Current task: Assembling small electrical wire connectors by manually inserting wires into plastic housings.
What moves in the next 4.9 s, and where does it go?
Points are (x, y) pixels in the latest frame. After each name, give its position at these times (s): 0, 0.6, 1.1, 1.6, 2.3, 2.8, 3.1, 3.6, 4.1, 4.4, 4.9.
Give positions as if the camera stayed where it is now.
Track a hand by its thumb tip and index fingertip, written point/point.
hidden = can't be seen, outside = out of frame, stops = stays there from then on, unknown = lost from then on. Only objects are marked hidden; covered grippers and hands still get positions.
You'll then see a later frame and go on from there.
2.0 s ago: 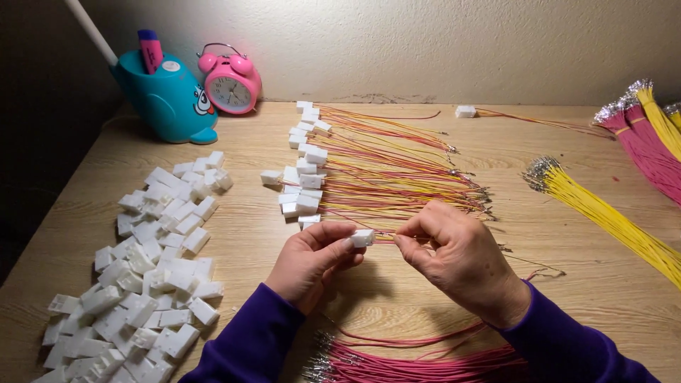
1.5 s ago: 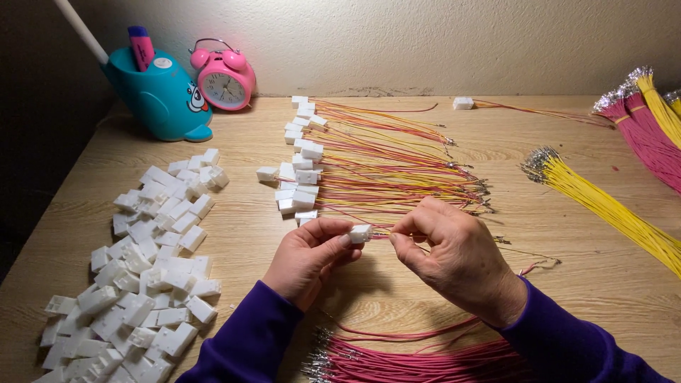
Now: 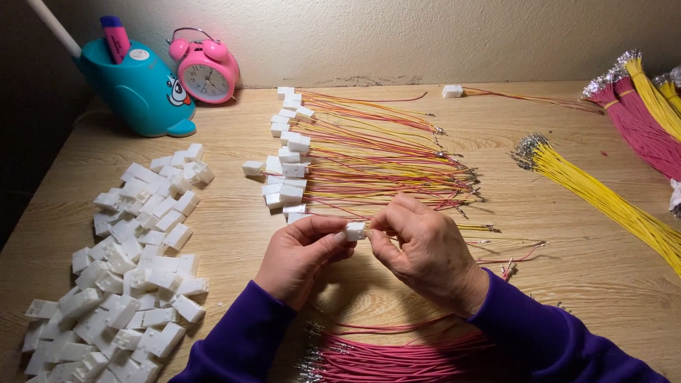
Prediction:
white plastic connector housing: (355, 231) (352, 227) (357, 230) (353, 226) (357, 232) (360, 233) (359, 233) (356, 228) (308, 193) (298, 166) hidden
yellow wire with metal terminals: (464, 227) (464, 227) (455, 227) (464, 230) (455, 228) (452, 231) (452, 229) (459, 231) (381, 191) (382, 164) hidden
red wire with metal terminals: (473, 244) hidden hidden hidden hidden hidden hidden hidden (381, 196) (383, 168) hidden
left hand: (347, 234)/(346, 221) (344, 231)/(341, 218) (349, 232)/(346, 220) (346, 229)/(345, 216) (349, 232)/(349, 220) (351, 236)/(350, 221) (352, 237)/(351, 222) (347, 232)/(345, 217) (300, 200)/(300, 185) (288, 171)/(294, 164) (171, 174)/(177, 155)
right hand: (372, 230)/(372, 233) (375, 227)/(367, 230) (370, 235)/(367, 238) (370, 227)/(367, 228) (369, 234)/(367, 234) (369, 232)/(370, 239) (367, 234)/(370, 240) (368, 230)/(369, 235) (413, 190)/(402, 190) (446, 169)/(442, 164) (336, 328)/(351, 315)

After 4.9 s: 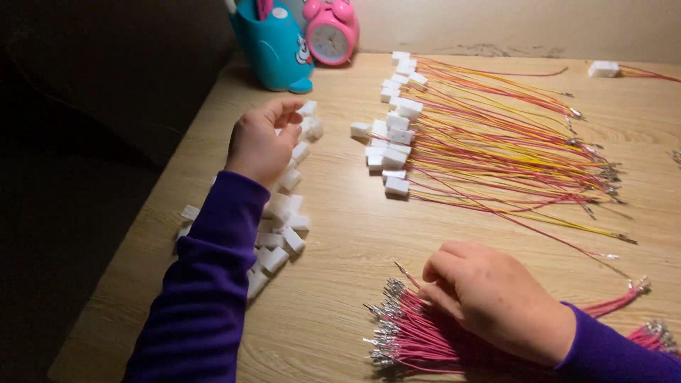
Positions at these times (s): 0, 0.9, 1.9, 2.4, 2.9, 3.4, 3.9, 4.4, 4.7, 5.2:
white plastic connector housing: hidden (369, 124) (449, 206) (450, 210) (452, 212) (455, 221) (455, 221) (454, 219) (456, 221) (453, 213)
red wire with metal terminals: (500, 314) (537, 270) (593, 253) (592, 250) (591, 256) (607, 263) (607, 265) (606, 264) stops
left hand: (297, 123)/(304, 107) (374, 131)/(370, 108) (439, 209)/(451, 196) (439, 212)/(449, 199) (441, 214)/(450, 202) (445, 222)/(454, 209) (444, 223)/(451, 208) (444, 222)/(451, 206) (445, 225)/(452, 209) (440, 215)/(447, 199)
right hand: (419, 293)/(436, 286) (452, 255)/(448, 247) (492, 210)/(500, 219) (488, 213)/(495, 217) (481, 219)/(486, 226) (480, 225)/(485, 228) (479, 228)/(481, 231) (479, 227)/(482, 230) (480, 226)/(482, 229) (480, 222)/(476, 221)

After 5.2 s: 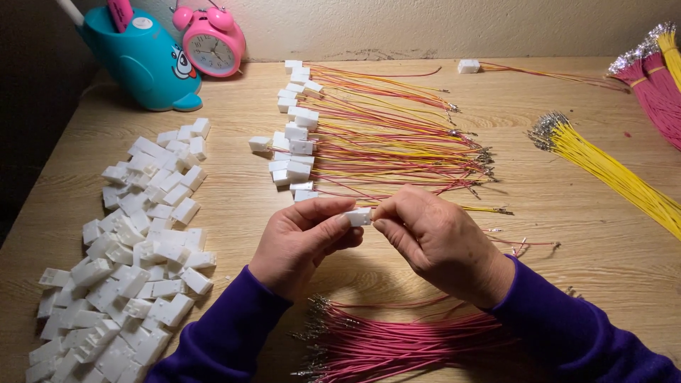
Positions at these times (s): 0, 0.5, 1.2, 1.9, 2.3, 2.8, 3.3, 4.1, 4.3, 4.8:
white plastic connector housing: (359, 217) (363, 221) (356, 225) (329, 208) (333, 214) (333, 217) (346, 219) (344, 214) (347, 216) (352, 221)
red wire with metal terminals: (487, 239) (483, 241) (488, 234) (419, 213) (421, 212) (422, 216) (435, 221) (414, 223) (482, 221) (478, 222)
yellow wire with metal terminals: hidden hidden hidden hidden (645, 182) (667, 160) (571, 202) (454, 219) (445, 212) (448, 207)
left hand: (346, 222)/(352, 204) (350, 227)/(358, 208) (340, 233)/(348, 213) (314, 216)/(323, 197) (319, 223)/(327, 204) (319, 225)/(329, 207) (336, 224)/(342, 207) (335, 219)/(342, 205) (337, 220)/(343, 206) (341, 225)/(349, 210)
right hand: (379, 224)/(376, 224) (378, 220)/(379, 225) (383, 224)/(391, 228) (487, 195)/(481, 200) (578, 133)/(582, 151) (623, 113)/(614, 116) (468, 179)/(469, 189) (375, 211)/(383, 218) (371, 212)/(377, 219) (369, 217)/(374, 220)

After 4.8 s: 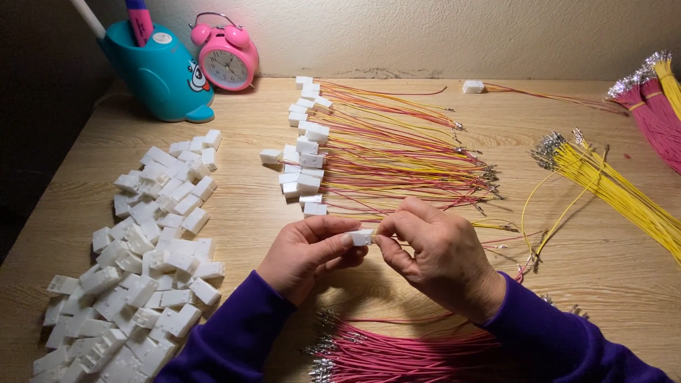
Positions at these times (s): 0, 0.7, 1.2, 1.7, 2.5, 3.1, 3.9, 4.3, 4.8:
white plastic connector housing: (361, 237) (363, 240) (361, 234) (362, 237) (338, 232) (342, 237) (381, 247) (345, 164) (316, 146)
red wire with metal terminals: (485, 242) (482, 245) (481, 245) (478, 248) (429, 253) (437, 257) (477, 265) (438, 178) hidden
yellow wire with metal terminals: (458, 227) (464, 226) (459, 226) (454, 225) (419, 244) (422, 248) (458, 261) (432, 168) hidden
loose yellow wire with metal terminals: (527, 199) (527, 199) (527, 199) (527, 199) (583, 216) (615, 223) (633, 236) (621, 223) (621, 223)
loose yellow wire with metal terminals: (578, 198) (578, 198) (578, 198) (578, 198) (621, 195) (663, 224) (656, 239) (643, 236) (643, 236)
left hand: (351, 241)/(358, 226) (354, 243)/(358, 232) (351, 235)/(355, 222) (354, 238)/(358, 224) (323, 238)/(334, 221) (328, 242)/(340, 225) (369, 249)/(377, 235) (342, 164)/(344, 147) (226, 118)/(238, 101)
right hand: (380, 234)/(385, 237) (378, 235)/(383, 240) (378, 233)/(378, 237) (377, 235)/(380, 238) (554, 257)/(548, 248) (558, 265)/(552, 247) (623, 257)/(628, 241) (457, 217)/(441, 215) (453, 181)/(446, 155)

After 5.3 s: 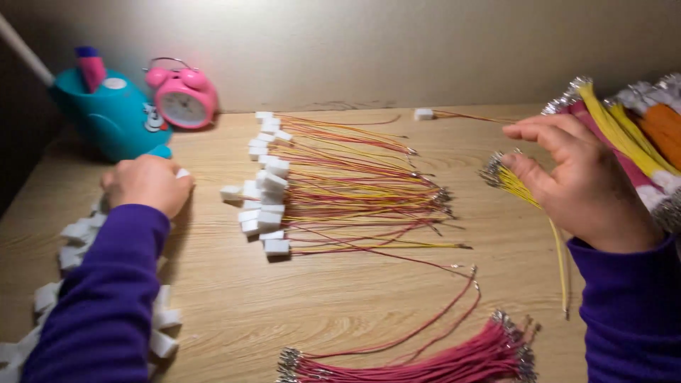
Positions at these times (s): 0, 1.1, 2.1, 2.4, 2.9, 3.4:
white plastic connector housing: (183, 174) (352, 247) hidden hidden hidden hidden
red wire with metal terminals: (410, 335) (402, 341) (413, 247) (414, 255) (415, 274) (421, 263)
red wire with metal terminals: (431, 343) (408, 360) (390, 307) (387, 316) (385, 325) (345, 333)
left hand: (185, 178)/(178, 182) (358, 252)/(366, 245) (327, 257)/(333, 244) (332, 263)/(335, 253) (336, 263)/(338, 264) (272, 277)/(299, 265)
right hand: (510, 159)/(508, 134) (357, 348)/(357, 348) (362, 242)/(354, 243) (353, 258)/(347, 260) (355, 257)/(353, 273) (353, 248)/(352, 257)

